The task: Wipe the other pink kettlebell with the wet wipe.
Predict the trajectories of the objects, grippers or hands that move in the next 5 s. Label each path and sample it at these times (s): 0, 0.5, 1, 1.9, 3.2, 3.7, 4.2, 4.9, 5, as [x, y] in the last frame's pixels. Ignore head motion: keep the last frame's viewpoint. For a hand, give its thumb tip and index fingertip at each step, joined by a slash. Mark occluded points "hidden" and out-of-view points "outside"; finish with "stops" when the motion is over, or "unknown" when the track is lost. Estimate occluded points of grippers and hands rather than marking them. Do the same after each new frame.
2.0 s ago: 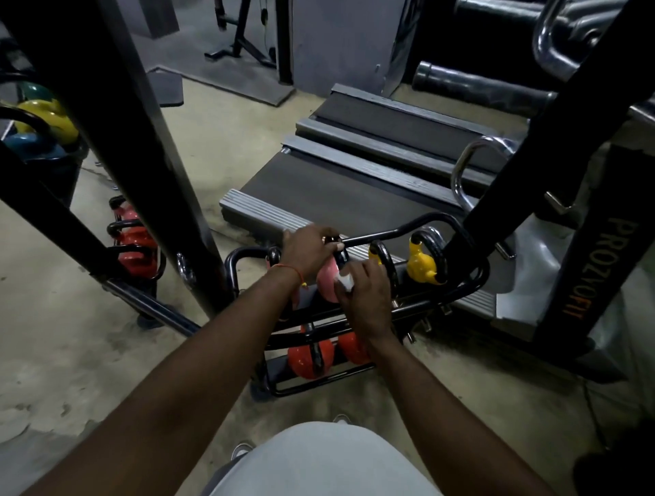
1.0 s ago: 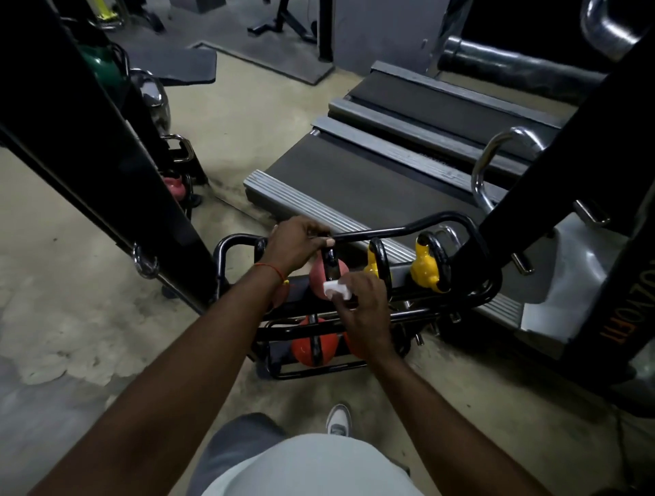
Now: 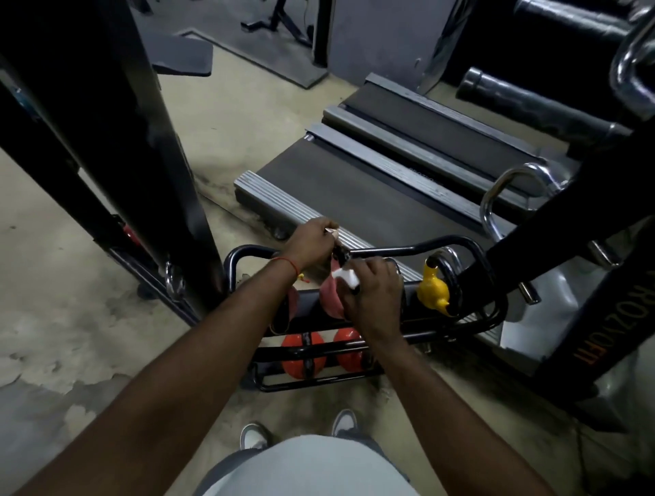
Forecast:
white wet wipe: [346, 276] [344, 245] [331, 255] [359, 280] [336, 241] [339, 272] [363, 280] stops
left hand: [336, 234]/[336, 228] [348, 282]/[344, 254] [357, 313]/[351, 283] [356, 318]/[351, 284] [346, 321]/[356, 293] [349, 321]/[359, 295] [340, 248]/[344, 236] [354, 253]/[351, 246] [353, 254]/[350, 247]
right hand: [340, 281]/[348, 269] [343, 246]/[350, 254] [330, 251]/[333, 254] [361, 281]/[356, 281] [337, 242]/[341, 247] [355, 275]/[338, 275] [365, 282]/[361, 282] [341, 288]/[343, 284] [342, 309]/[345, 302]

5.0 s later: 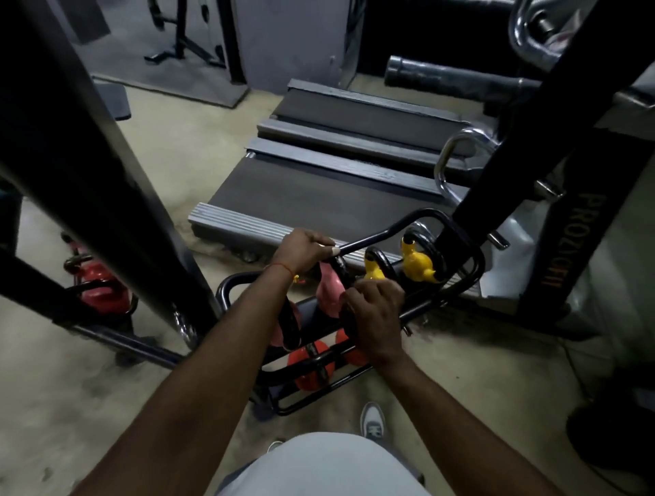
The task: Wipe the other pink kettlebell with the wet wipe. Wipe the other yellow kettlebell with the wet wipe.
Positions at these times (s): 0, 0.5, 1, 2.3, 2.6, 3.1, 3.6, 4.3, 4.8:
white wet wipe: [357, 277] [357, 279] hidden [361, 300] [406, 269] [396, 282] [404, 298] [387, 267] [390, 249]
left hand: [339, 252]/[333, 247] [347, 265]/[340, 254] [361, 272]/[343, 263] [346, 262]/[344, 259] [369, 249]/[365, 241] [391, 255]/[375, 251] [388, 253]/[372, 253] [382, 239]/[369, 253] [406, 288]/[403, 273]
right hand: [346, 307]/[346, 300] [355, 282]/[344, 283] [347, 310]/[348, 303] [351, 302]/[355, 290] [399, 268]/[402, 262] [393, 298]/[390, 286] [408, 303]/[405, 296] [382, 271]/[381, 262] [393, 247]/[391, 246]

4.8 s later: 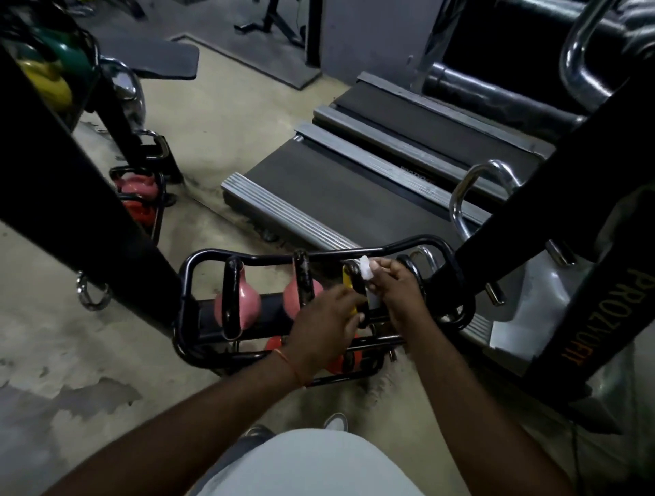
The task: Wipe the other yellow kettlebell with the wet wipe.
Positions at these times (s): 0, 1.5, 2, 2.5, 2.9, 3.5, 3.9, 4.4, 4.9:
white wet wipe: [366, 269] [362, 262] [347, 262] [348, 261] [349, 260] [354, 272] [363, 273] [368, 273] [356, 281]
left hand: [362, 315]/[365, 298] [364, 324]/[364, 297] [361, 332]/[360, 299] [364, 331]/[361, 298] [362, 330]/[360, 298] [357, 337]/[363, 297] [367, 327]/[363, 298] [370, 271]/[371, 262] [359, 267]/[360, 263]
right hand: [371, 268]/[368, 266] [360, 265]/[361, 270] [349, 259]/[352, 264] [342, 285]/[355, 275] [354, 255]/[353, 264] [353, 272]/[350, 271] [365, 282]/[358, 278] [361, 273]/[357, 275] [351, 293]/[352, 286]

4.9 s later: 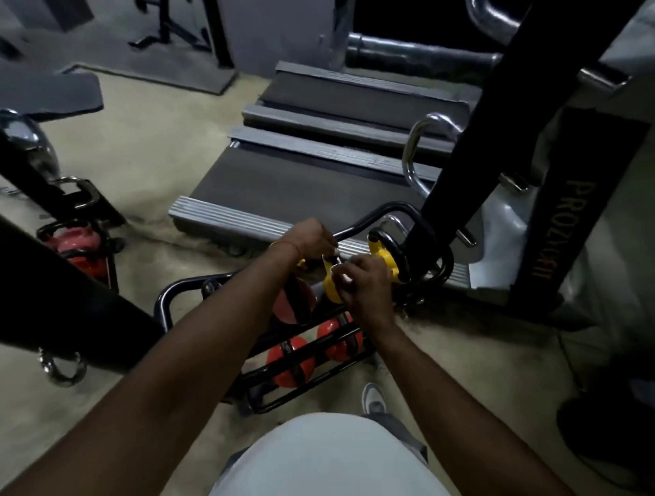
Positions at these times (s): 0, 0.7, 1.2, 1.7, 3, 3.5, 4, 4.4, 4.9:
white wet wipe: [337, 266] [351, 293] [360, 289] [344, 301] [401, 258] [399, 271] [411, 273] [409, 275] [405, 254]
left hand: [335, 251]/[335, 247] [338, 255]/[336, 249] [346, 265]/[335, 251] [346, 266]/[336, 251] [401, 234]/[389, 234] stops
right hand: [336, 279]/[335, 271] [353, 300]/[356, 290] [362, 293]/[355, 288] [347, 316]/[349, 308] [397, 268]/[400, 261] [403, 284]/[406, 275] [417, 278]/[411, 270] [410, 281]/[414, 279] [408, 252]/[402, 258]

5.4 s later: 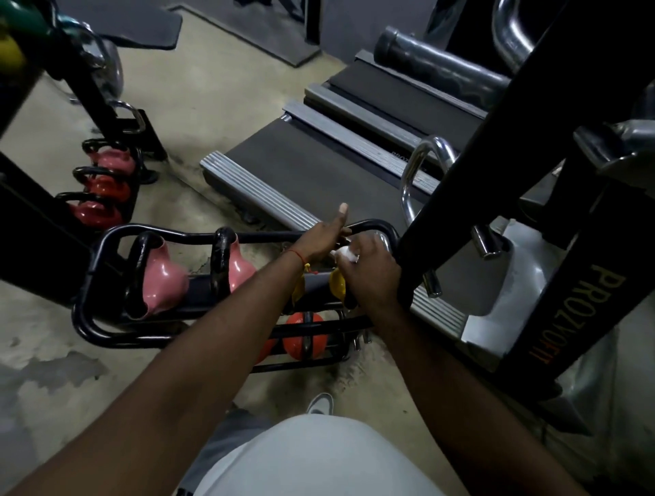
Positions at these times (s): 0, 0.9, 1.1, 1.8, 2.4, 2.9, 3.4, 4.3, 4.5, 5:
white wet wipe: [346, 255] [337, 237] [341, 240] [354, 253] [341, 253] [332, 243] [333, 235] [365, 260] [357, 248] [346, 257]
left hand: [350, 204]/[353, 238] [352, 306]/[353, 273] [354, 306]/[355, 274] [352, 305]/[354, 271] [353, 306]/[358, 279] [353, 302]/[359, 278] [356, 305]/[360, 276] [348, 243]/[348, 225] [349, 244]/[351, 241] [350, 246]/[349, 241]
right hand: [341, 253]/[354, 250] [336, 241]/[340, 239] [334, 248]/[334, 243] [358, 256]/[353, 259] [343, 249]/[346, 247] [334, 245]/[336, 242] [338, 240]/[341, 242] [363, 265]/[358, 262] [356, 252]/[350, 248] [342, 260]/[348, 255]

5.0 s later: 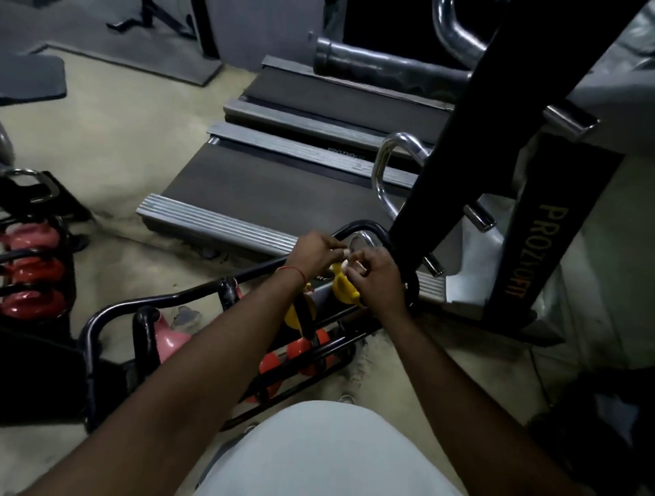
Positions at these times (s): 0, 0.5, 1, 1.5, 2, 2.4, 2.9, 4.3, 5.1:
white wet wipe: [350, 265] [364, 266] [363, 284] [358, 284] [373, 293] [362, 263] [360, 275] [369, 309] [335, 448]
left hand: [349, 254]/[344, 249] [357, 261]/[346, 252] [359, 260]/[346, 253] [366, 263]/[349, 250] [361, 264]/[347, 251] [360, 266]/[345, 251] [360, 266]/[346, 252] [357, 271]/[343, 252] [280, 481]/[287, 471]
right hand: [346, 269]/[351, 263] [364, 269]/[358, 265] [365, 285]/[364, 278] [362, 303]/[368, 294] [378, 300]/[376, 294] [370, 267]/[359, 266] [363, 282]/[364, 276] [370, 311]/[374, 306] [338, 449]/[337, 443]

